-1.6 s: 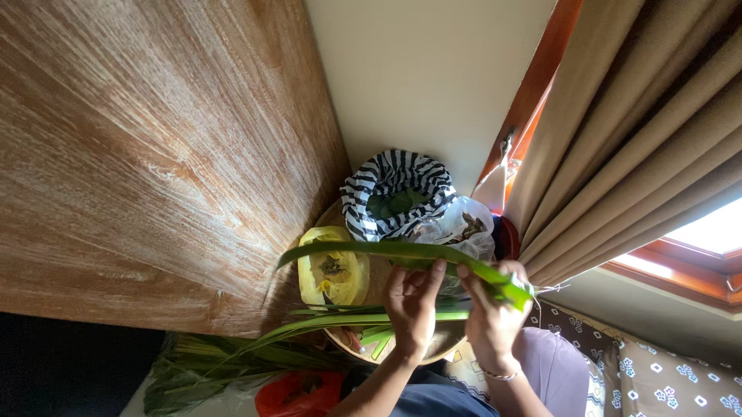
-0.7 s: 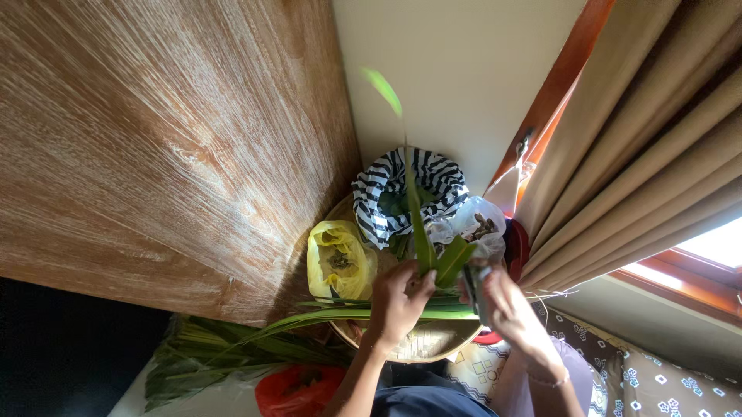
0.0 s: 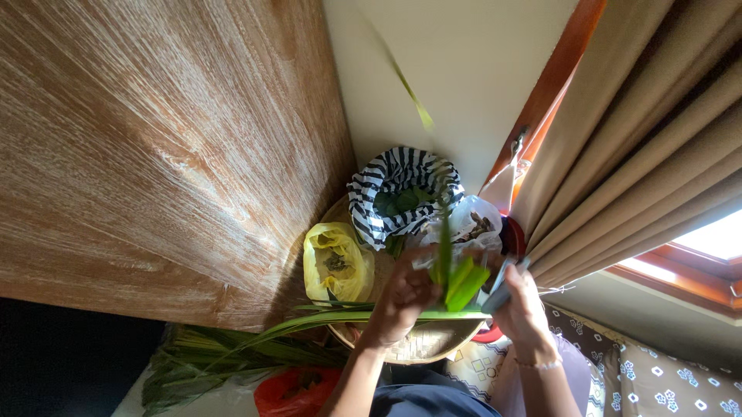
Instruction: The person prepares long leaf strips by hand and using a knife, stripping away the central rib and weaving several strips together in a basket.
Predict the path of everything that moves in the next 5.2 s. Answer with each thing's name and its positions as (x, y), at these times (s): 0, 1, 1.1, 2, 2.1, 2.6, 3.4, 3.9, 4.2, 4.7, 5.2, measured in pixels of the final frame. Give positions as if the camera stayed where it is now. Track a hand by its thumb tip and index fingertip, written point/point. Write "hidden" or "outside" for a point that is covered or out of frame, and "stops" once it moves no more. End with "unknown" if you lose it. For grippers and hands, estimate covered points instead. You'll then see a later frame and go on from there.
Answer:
long green palm leaf strip: (454, 278) (406, 243) (407, 245) (416, 259) (415, 260) (414, 253) (435, 256) (417, 251) (426, 261) (426, 259) (421, 230)
gray metal stapler: (501, 290) (470, 277) (469, 277) (453, 291) (470, 284) (465, 284) (476, 271) (451, 283) (464, 263) (480, 237) (463, 240)
left hand: (440, 290)/(431, 246) (421, 263)/(422, 258) (428, 269)/(426, 263) (419, 306)/(418, 281) (415, 310)/(419, 279) (443, 274)/(433, 251) (439, 279)/(438, 274) (426, 266)/(423, 255) (422, 271)/(422, 258) (422, 255)/(430, 248) (414, 227)/(414, 224)
right hand: (512, 271)/(479, 251) (450, 259)/(442, 259) (441, 267)/(441, 264) (445, 299)/(444, 279) (453, 292)/(450, 271) (447, 265)/(448, 257) (438, 293)/(462, 248) (450, 290)/(449, 270) (436, 288)/(427, 279) (471, 247)/(479, 249) (461, 250)/(464, 242)

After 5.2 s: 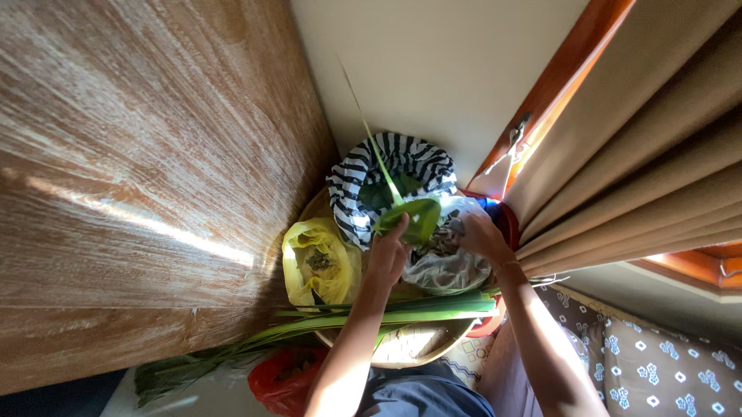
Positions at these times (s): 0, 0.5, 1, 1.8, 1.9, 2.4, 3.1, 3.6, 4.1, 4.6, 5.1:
long green palm leaf strip: (409, 220) (409, 256) (374, 265) (357, 276) (345, 270) (336, 271) stops
long green palm leaf strip: hidden hidden hidden hidden hidden hidden hidden (350, 252) (336, 259) (350, 266) (341, 285)
gray metal stapler: (457, 227) (475, 257) (434, 257) (407, 298) (402, 294) (401, 302) (413, 318) (427, 294) (430, 309) (428, 297) (420, 327)
left hand: (401, 219)/(403, 212) (411, 251)/(412, 243) (381, 259)/(380, 249) (367, 274)/(364, 260) (355, 269)/(349, 257) (366, 295)/(364, 286) (395, 338)/(393, 328) (392, 314)/(394, 298) (384, 315)/(384, 297) (391, 320)/(389, 306) (344, 298)/(336, 278)
right hand: (455, 238)/(459, 229) (442, 256)/(453, 249) (431, 252)/(431, 242) (402, 272)/(394, 284) (399, 278)/(394, 290) (402, 310)/(404, 296) (415, 331)/(412, 309) (400, 314)/(402, 301) (389, 315)/(391, 303) (410, 306)/(412, 290) (419, 315)/(427, 271)

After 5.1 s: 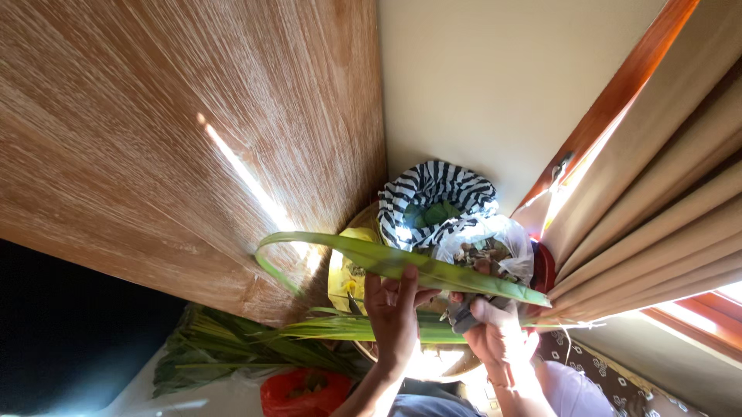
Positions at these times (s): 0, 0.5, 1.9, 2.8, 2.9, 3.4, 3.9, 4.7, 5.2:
long green palm leaf strip: (406, 265) (385, 267) (425, 258) (397, 268) (389, 271) (405, 257) (412, 255) (412, 266) (399, 252)
gray metal stapler: (470, 313) (487, 316) (448, 301) (485, 262) (472, 271) (472, 280) (472, 281) (491, 268) (467, 283)
left hand: (413, 272)/(405, 257) (428, 274)/(399, 258) (430, 288)/(433, 284) (415, 288)/(438, 281) (444, 283)/(440, 275) (423, 279)/(417, 270) (430, 305)/(417, 279) (402, 324)/(421, 272) (428, 273)/(415, 256)
right hand: (470, 300)/(478, 267) (458, 283)/(477, 287) (435, 311)/(439, 289) (462, 253)/(469, 244) (448, 259)/(457, 255) (449, 276)/(448, 265) (457, 284)/(449, 270) (469, 271)/(468, 243) (446, 265)/(457, 253)

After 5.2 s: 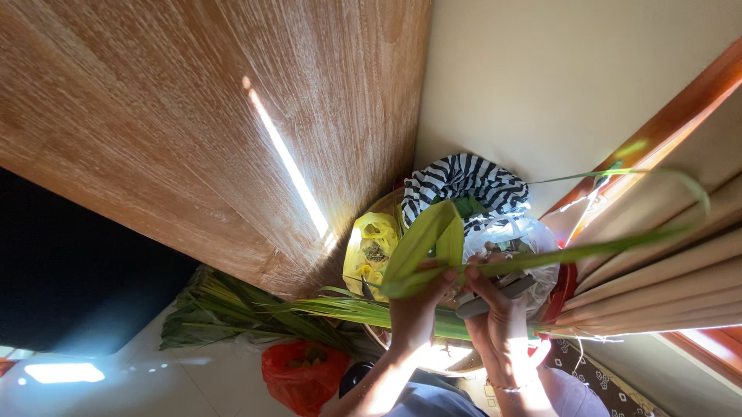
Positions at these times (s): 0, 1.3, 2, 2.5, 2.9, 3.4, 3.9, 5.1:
long green palm leaf strip: (427, 253) (473, 224) (487, 226) (486, 226) (481, 224) (475, 237) (451, 248) (424, 265)
gray metal stapler: (494, 294) (469, 294) (464, 310) (487, 261) (489, 257) (501, 276) (460, 286) (452, 316)
small brown dried leaf piece: hidden hidden hidden hidden hidden (457, 264) (428, 264) hidden
left hand: (454, 278)/(442, 259) (445, 272)/(438, 265) (426, 251)/(454, 238) (437, 266)/(432, 258) (435, 267)/(431, 261) (433, 267)/(432, 262) (423, 267)/(421, 257) (428, 298)/(425, 290)
right hand: (475, 273)/(488, 263) (461, 295)/(456, 280) (468, 293)/(439, 285) (491, 264)/(506, 259) (491, 259)/(504, 262) (466, 279)/(479, 277) (463, 283)/(457, 271) (461, 319)/(456, 306)

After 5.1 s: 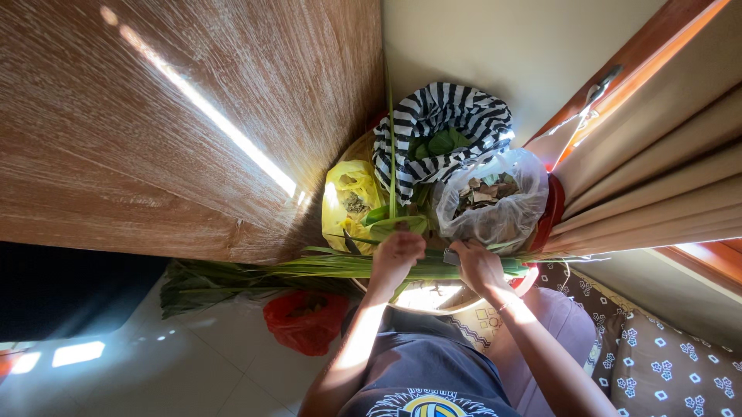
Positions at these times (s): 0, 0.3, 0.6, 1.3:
long green palm leaf strip: hidden hidden (448, 212) (392, 201)
gray metal stapler: (451, 256) (453, 256) (469, 232) (469, 250)
left hand: (422, 244)/(418, 237) (431, 276)/(428, 280) (445, 273)/(441, 264) (425, 245)/(426, 230)
right hand: (461, 257)/(454, 246) (461, 259)/(454, 249) (440, 243)/(454, 230) (433, 273)/(447, 252)

